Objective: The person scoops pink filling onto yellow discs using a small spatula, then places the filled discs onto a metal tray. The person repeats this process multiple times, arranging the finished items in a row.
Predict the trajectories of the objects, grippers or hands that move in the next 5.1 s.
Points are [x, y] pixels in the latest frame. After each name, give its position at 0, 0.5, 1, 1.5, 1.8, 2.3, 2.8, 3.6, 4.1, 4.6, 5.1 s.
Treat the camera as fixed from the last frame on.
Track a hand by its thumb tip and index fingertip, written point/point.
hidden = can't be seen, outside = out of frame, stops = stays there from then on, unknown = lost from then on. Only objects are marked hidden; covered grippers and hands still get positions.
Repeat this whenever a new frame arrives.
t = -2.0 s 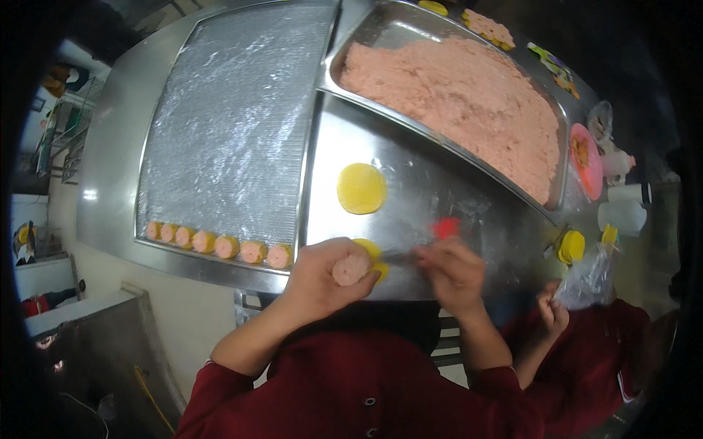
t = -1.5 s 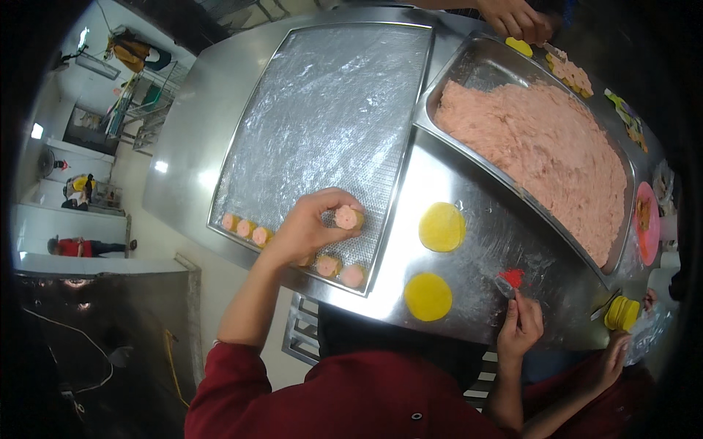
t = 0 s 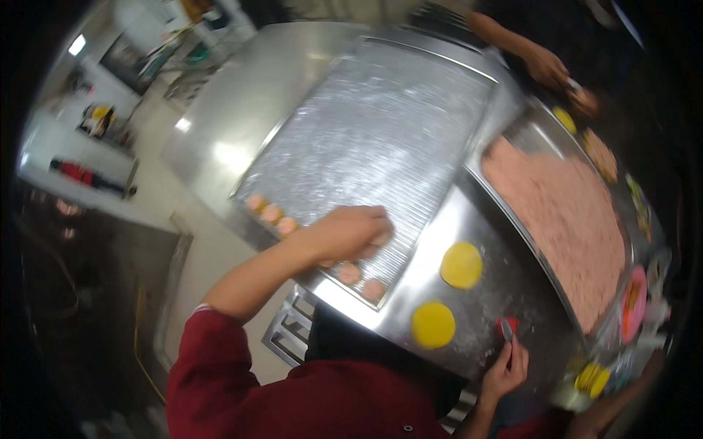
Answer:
small metal spatula: [506, 331] [507, 327] [507, 324] [498, 325] [485, 330] [436, 326] [484, 308] [502, 311] [585, 342] [535, 317] [540, 311]
yellow disc with pink filling: [380, 236] [248, 186] [253, 192] [243, 196] [237, 198] stops
left hand: [370, 247]/[386, 231] [248, 192]/[251, 180] [252, 198]/[251, 191] [244, 196]/[241, 193] [228, 196]/[231, 167] [405, 363]/[427, 257] [417, 347]/[442, 322] [426, 352]/[421, 343] [424, 353]/[423, 346] [422, 354]/[422, 348] [420, 341]/[420, 334]
right hand: [508, 346]/[514, 335] [508, 338]/[514, 330] [510, 336]/[516, 327] [501, 342]/[505, 334] [486, 346]/[495, 339] [444, 341]/[451, 329] [485, 331]/[492, 321] [499, 333]/[507, 322] [581, 340]/[585, 328] [526, 331]/[526, 313] [527, 332]/[530, 314]

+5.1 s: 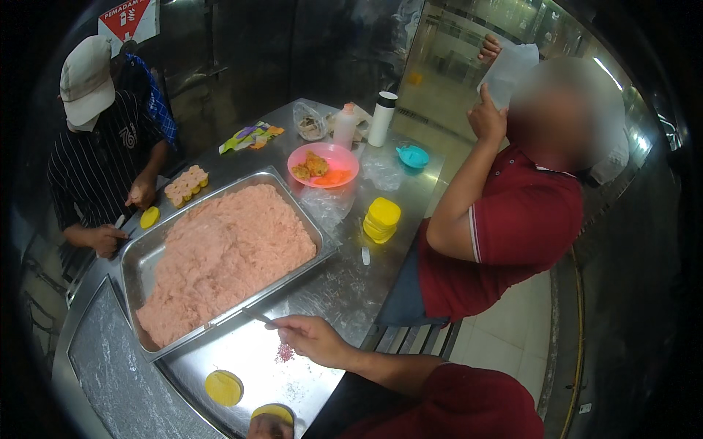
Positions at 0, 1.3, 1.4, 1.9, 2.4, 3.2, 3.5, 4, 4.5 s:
small metal spatula: [261, 318] [229, 261] [226, 265] [260, 275] [255, 294] [247, 334] [241, 390] [261, 397] [269, 413]
yellow disc with pink filling: [272, 415] [263, 428] [263, 428] [262, 423] [263, 420] [250, 393] [228, 399] [254, 405] [267, 424]
left hand: [284, 424]/[278, 423] [243, 427]/[248, 419] [247, 427]/[250, 418] [247, 423]/[251, 414] [253, 419]/[256, 409] [229, 405]/[240, 380] [210, 422]/[216, 384] [266, 426]/[234, 397] [277, 418]/[259, 408]
right hand: [278, 333]/[265, 326] [253, 261]/[241, 256] [251, 262]/[239, 259] [269, 273]/[262, 273] [274, 272]/[271, 275] [261, 333]/[247, 328] [267, 387]/[241, 385] [282, 389]/[255, 391] [295, 397]/[267, 407]

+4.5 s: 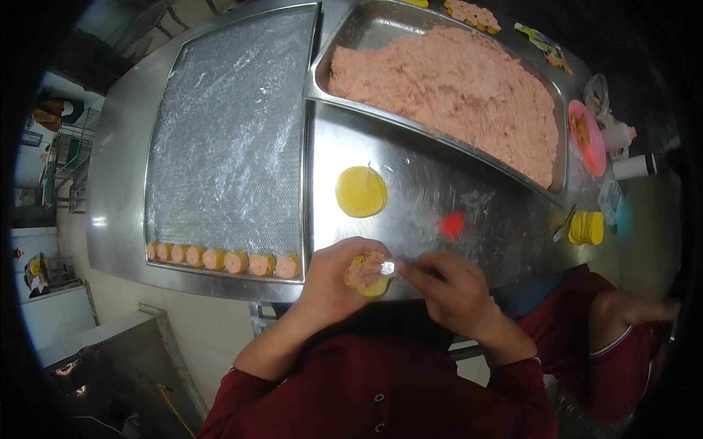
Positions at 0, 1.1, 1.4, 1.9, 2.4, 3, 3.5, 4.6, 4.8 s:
small metal spatula: [389, 268] [397, 284] [404, 266] [382, 288] [390, 285] [396, 279] [417, 266] [417, 286] [401, 310]
yellow disc with pink filling: [368, 272] [375, 287] [368, 275] [367, 292] [359, 294] [364, 290] [378, 283] [384, 295] [376, 297]
left hand: [384, 277]/[383, 253] [393, 293]/[391, 273] [385, 285]/[382, 268] [393, 295]/[384, 285] [384, 296]/[376, 286] [392, 296]/[386, 272] [393, 292]/[388, 274] [397, 295]/[398, 274] [397, 306]/[392, 293]
right hand: [427, 279]/[401, 265] [405, 276]/[422, 270] [407, 269]/[424, 266] [397, 279]/[415, 271] [404, 275]/[421, 279] [411, 267]/[426, 274] [421, 266]/[432, 267] [424, 279]/[436, 275] [408, 294]/[423, 288]

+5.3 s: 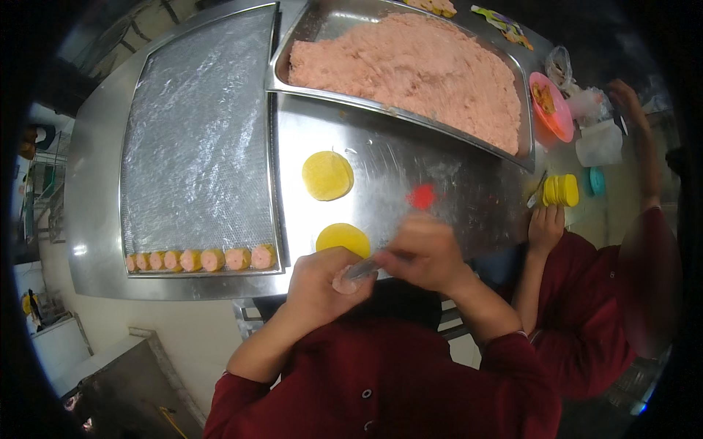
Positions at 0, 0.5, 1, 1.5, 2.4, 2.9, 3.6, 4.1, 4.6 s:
small metal spatula: [361, 270] [420, 235] [427, 194] [385, 257] [406, 219] [405, 214] [407, 213] [405, 217] [430, 218]
yellow disc with pink filling: [346, 281] [341, 265] [334, 273] [356, 265] [211, 199] [225, 205] [228, 216] [230, 216] [238, 214]
left hand: [371, 280]/[359, 274] [363, 276]/[356, 246] [363, 276]/[349, 266] [382, 269]/[370, 259] [221, 217]/[222, 190] [231, 213]/[232, 196] [231, 226]/[232, 205] [232, 226]/[228, 199] [244, 225]/[240, 202]
right hand: [374, 261]/[395, 257] [422, 228]/[429, 231] [442, 207]/[443, 197] [404, 257]/[396, 240] [422, 232]/[422, 221] [418, 230]/[420, 215] [419, 228]/[422, 215] [421, 231]/[423, 222] [443, 229]/[443, 216]

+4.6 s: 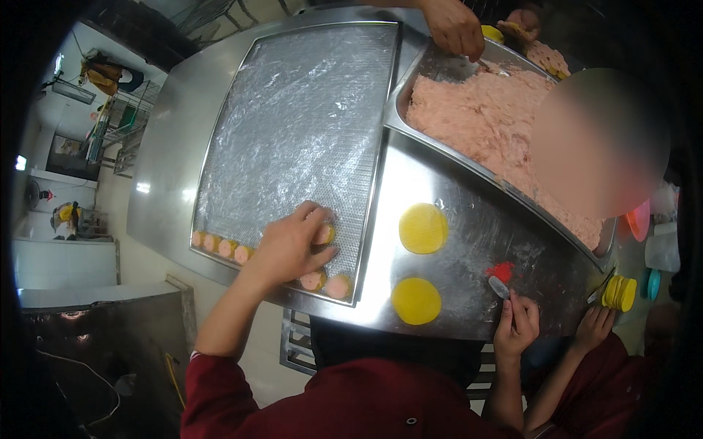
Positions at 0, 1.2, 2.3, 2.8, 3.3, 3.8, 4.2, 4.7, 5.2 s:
small metal spatula: [500, 289] [504, 285] [500, 285] [502, 285] [503, 284] [503, 283] [502, 284] [496, 278] [454, 257]
yellow disc with pink filling: [324, 234] [348, 253] [341, 252] [344, 251] [345, 251] [349, 250] [347, 256] [347, 266] [347, 266]
left hand: [327, 246]/[329, 223] [337, 267]/[356, 244] [332, 264]/[355, 229] [330, 260]/[351, 228] [335, 265]/[358, 225] [335, 266]/[357, 221] [333, 270]/[358, 225] [343, 289]/[323, 194] [418, 347]/[433, 288]
right hand: [507, 303]/[512, 291] [511, 301]/[515, 289] [509, 299]/[513, 288] [509, 299]/[514, 287] [510, 299]/[515, 287] [510, 299]/[515, 287] [510, 299]/[514, 288] [497, 298]/[503, 288] [467, 285]/[473, 270]

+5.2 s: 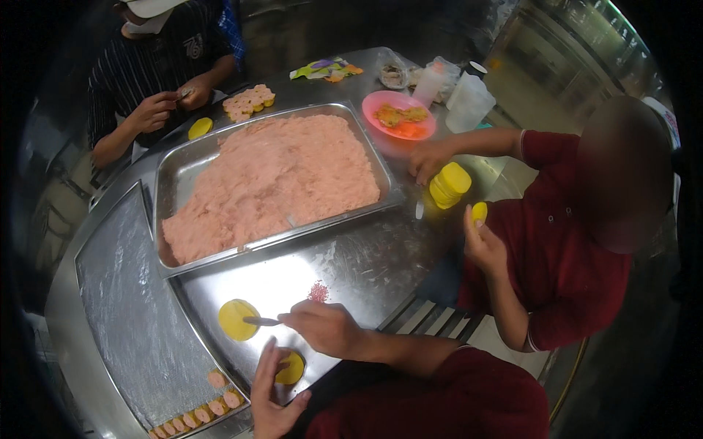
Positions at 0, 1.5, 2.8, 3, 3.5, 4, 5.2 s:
small metal spatula: [263, 322] [276, 324] [325, 294] [332, 295] [317, 298] [323, 299] [292, 324]
thin yellow disc wrapper: [287, 367] [281, 362] [286, 345] [248, 328] [271, 350] [284, 358] [250, 385]
left hand: [312, 392]/[275, 351] [294, 378]/[288, 374] [282, 339]/[277, 337] [256, 335]/[254, 332] [257, 354]/[257, 339] [267, 356]/[278, 344] [239, 386]/[247, 372]
right hand: [294, 328]/[282, 317] [300, 329]/[294, 320] [338, 303]/[334, 294] [336, 302]/[333, 293] [333, 307]/[329, 297] [335, 310]/[331, 300] [320, 319]/[311, 307]

